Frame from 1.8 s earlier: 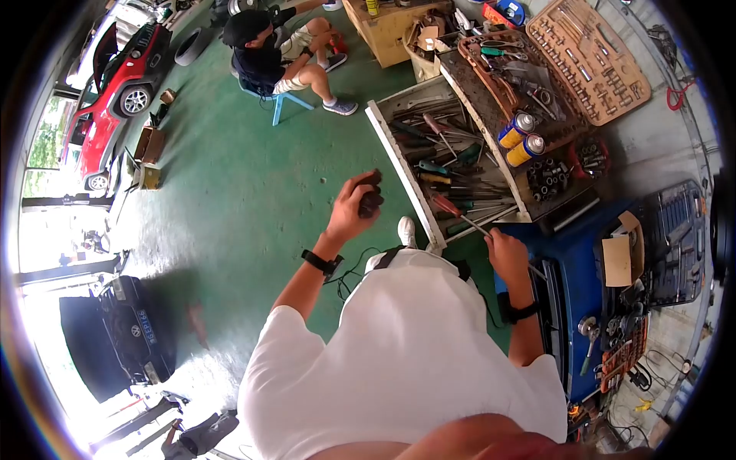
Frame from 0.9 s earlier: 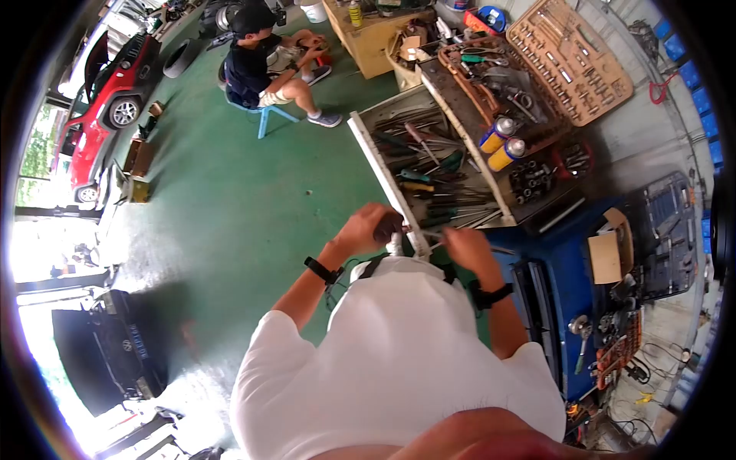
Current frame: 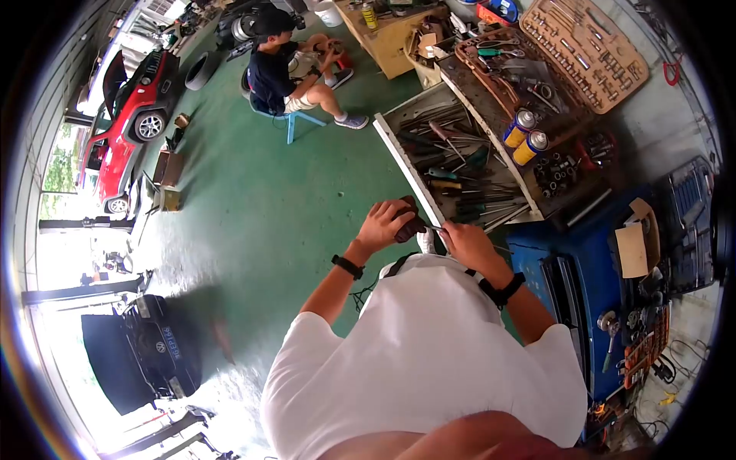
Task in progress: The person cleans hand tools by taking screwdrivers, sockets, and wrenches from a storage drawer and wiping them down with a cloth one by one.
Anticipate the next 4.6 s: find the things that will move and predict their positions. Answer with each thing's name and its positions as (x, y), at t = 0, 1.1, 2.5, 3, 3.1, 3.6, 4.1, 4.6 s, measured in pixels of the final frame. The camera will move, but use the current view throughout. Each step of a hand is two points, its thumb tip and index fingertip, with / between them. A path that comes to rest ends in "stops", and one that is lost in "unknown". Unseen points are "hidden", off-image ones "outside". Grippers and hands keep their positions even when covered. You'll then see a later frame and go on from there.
maroon cleaning cloth: (407, 221) (356, 189) (376, 255) (380, 202) (387, 192) (375, 172) (380, 169) (386, 155)
red-handled screwdriver: (428, 227) (459, 207) (464, 191) hidden hidden hidden hidden hidden
left hand: (405, 228)/(414, 212) (363, 190)/(357, 166) (377, 251)/(364, 240) (388, 196)/(374, 192) (392, 188)/(379, 183) (382, 172)/(371, 165) (386, 170)/(374, 165) (393, 157)/(383, 149)
right hand: (444, 237)/(449, 234) (485, 216)/(485, 207) (478, 202)/(477, 198) (463, 175)/(460, 168) (456, 169)/(452, 161) (450, 150)/(451, 150) (446, 158)/(449, 154) (428, 160)/(442, 158)

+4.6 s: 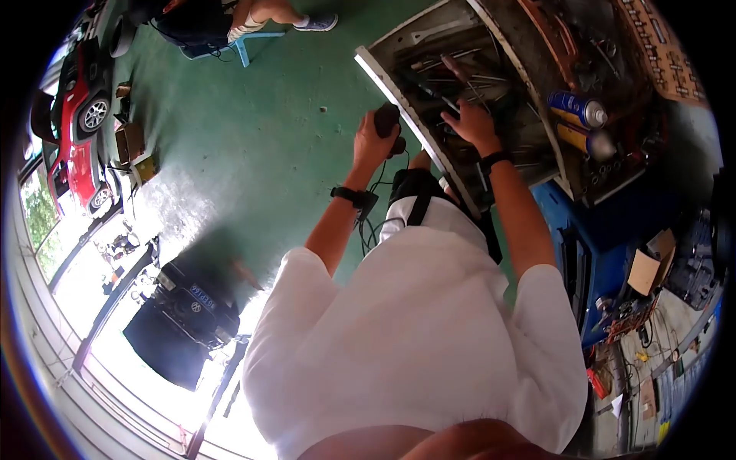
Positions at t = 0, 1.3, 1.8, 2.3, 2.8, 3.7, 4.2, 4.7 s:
maroon cleaning cloth: (388, 123) (395, 104) (454, 152) (464, 169) (449, 166) (493, 181) (541, 214) (361, 139)
large green-handled screwdriver: hidden hidden hidden (511, 177) (505, 174) (536, 219) (570, 250) (665, 331)
slim dark-handled screwdriver: (438, 97) (512, 162) hidden hidden hidden hidden hidden hidden
left hand: (397, 126)/(380, 112) (413, 124)/(411, 107) (458, 162)/(447, 137) (460, 176)/(468, 154) (442, 180)/(456, 159) (481, 192)/(516, 152) (536, 220)/(547, 202) (382, 138)/(371, 126)
right hand: (444, 115)/(460, 104) (547, 159)/(546, 147) (537, 177)/(517, 168) (496, 195)/(497, 183) (489, 197)/(492, 184) (517, 219)/(524, 210) (599, 250)/(594, 245) (645, 405)/(643, 393)

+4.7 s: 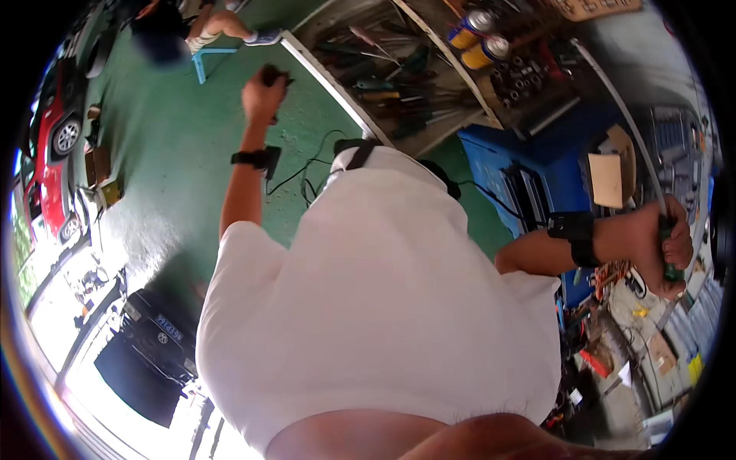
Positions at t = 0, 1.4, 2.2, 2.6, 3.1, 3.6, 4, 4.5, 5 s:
maroon cleaning cloth: (271, 79) (393, 166) (445, 193) (425, 162) (436, 172) (430, 171) (421, 200) (384, 211) (409, 147)
large green-handled screwdriver: (651, 167) (513, 168) (473, 163) (470, 139) (447, 145) (451, 162) (430, 176) (436, 238) (396, 213)
left hand: (287, 75)/(281, 70) (391, 168)/(410, 155) (433, 195)/(457, 184) (412, 162)/(441, 149) (432, 182)/(454, 162) (432, 183)/(444, 164) (412, 207)/(434, 195) (398, 229)/(420, 192) (409, 160)/(427, 129)
right hand: (681, 277)/(670, 258) (592, 293)/(576, 240) (552, 276)/(530, 211) (563, 246)/(539, 180) (538, 253)/(517, 178) (530, 285)/(518, 212) (521, 292)/(497, 228) (477, 320)/(473, 247) (409, 303)/(433, 221)

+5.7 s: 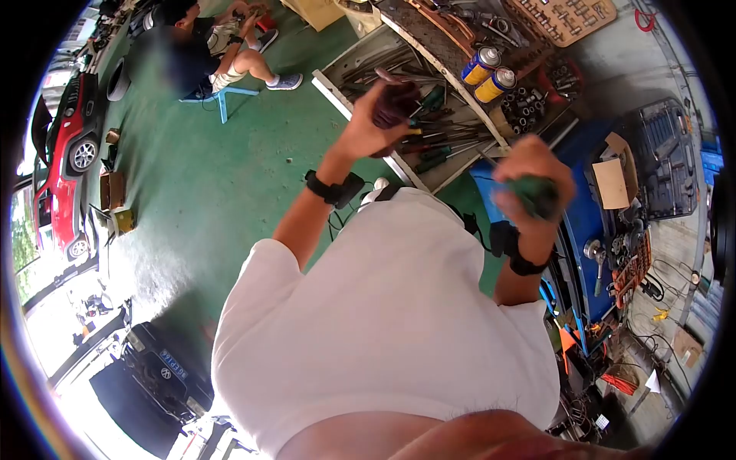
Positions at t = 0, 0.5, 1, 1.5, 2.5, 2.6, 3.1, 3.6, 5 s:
maroon cleaning cloth: (394, 106) (410, 123) (427, 143) (438, 144) (412, 129) (427, 158) (408, 142) (427, 164) (385, 174)
large green-handled screwdriver: (512, 176) (465, 173) (437, 120) (465, 111) (442, 149) (451, 165) (454, 162) (449, 169) (440, 179)
left hand: (408, 124)/(405, 87) (458, 183)/(474, 149) (449, 127)/(435, 100) (434, 160)/(440, 103) (391, 156)/(411, 103) (410, 165)/(443, 132) (388, 143)/(410, 121) (412, 166)/(432, 141) (396, 196)/(416, 166)
right hand: (492, 211)/(512, 180) (425, 184)/(443, 155) (464, 152)/(473, 127) (466, 147)/(470, 150) (466, 162)/(480, 170) (457, 164)/(472, 170) (472, 179)/(484, 187) (458, 175)/(475, 186) (465, 188)/(479, 185)

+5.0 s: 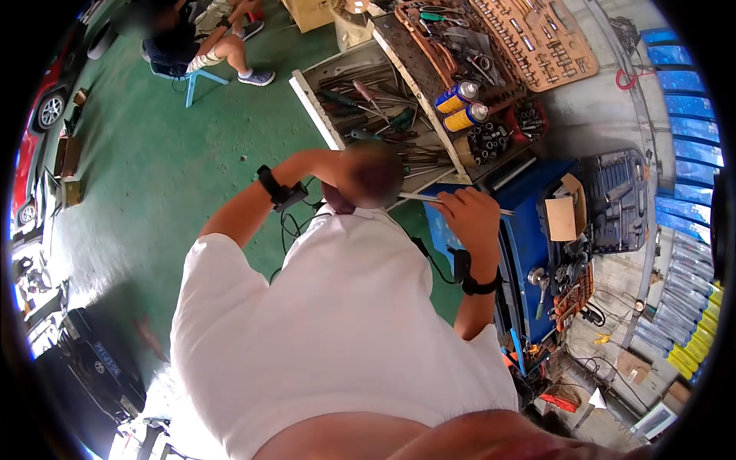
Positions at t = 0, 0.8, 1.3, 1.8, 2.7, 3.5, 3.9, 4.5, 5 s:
maroon cleaning cloth: (357, 184) (384, 175) (353, 186) (355, 210) (341, 203) (358, 209) (359, 213) (354, 201) (330, 167)
large green-handled screwdriver: (409, 195) (399, 183) (385, 197) (382, 215) (372, 211) (379, 232) (380, 218) (376, 215) (367, 196)
left hand: (366, 207)/(387, 180) (365, 173)/(387, 169) (343, 182)/(361, 163) (346, 213)/(365, 190) (331, 205)/(348, 188) (341, 209)/(362, 210) (349, 208)/(373, 188) (342, 202)/(362, 189) (338, 184)/(331, 140)
right hand: (433, 207)/(446, 206) (413, 190)/(419, 202) (402, 212)/(415, 218) (387, 222)/(391, 218) (398, 225)/(404, 224) (393, 234)/(393, 251) (386, 227)/(393, 236) (387, 221)/(392, 233) (388, 212)/(396, 223)

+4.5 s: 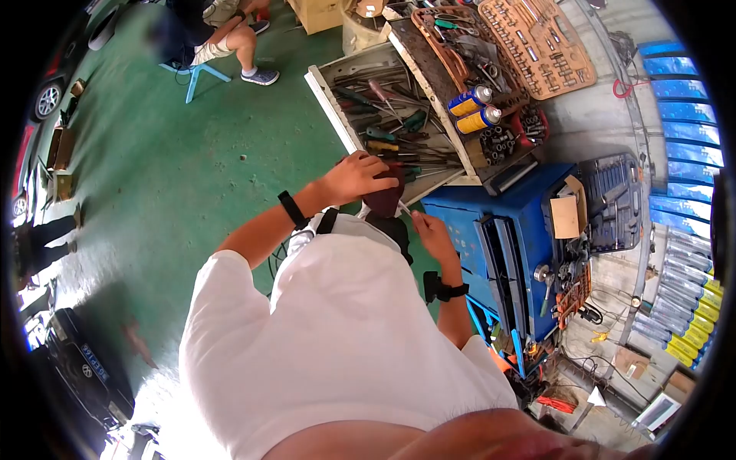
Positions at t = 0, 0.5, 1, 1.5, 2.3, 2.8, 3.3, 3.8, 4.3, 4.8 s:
maroon cleaning cloth: (384, 191) (372, 151) (350, 125) (375, 172) (347, 126) (342, 133) (363, 151) (371, 200) (355, 145) (365, 148)
large green-handled screwdriver: (403, 207) (402, 184) (408, 181) (405, 185) (393, 164) (387, 175) (389, 191) (397, 207) (398, 181) (419, 181)
left hand: (370, 192)/(394, 179) (378, 169)/(375, 125) (350, 115)/(362, 108) (372, 216)/(393, 170) (371, 137)/(357, 111) (357, 145)/(349, 123) (371, 175)/(376, 141) (360, 213)/(384, 189) (371, 166)/(365, 124) (380, 170)/(378, 127)
right hand: (412, 214)/(415, 227) (420, 202)/(424, 215) (419, 196)/(417, 209) (410, 195)/(407, 207) (402, 188)/(405, 194) (400, 196)/(405, 202) (410, 212)/(414, 217) (411, 216)/(425, 220) (415, 205)/(425, 209) (433, 205)/(441, 211)

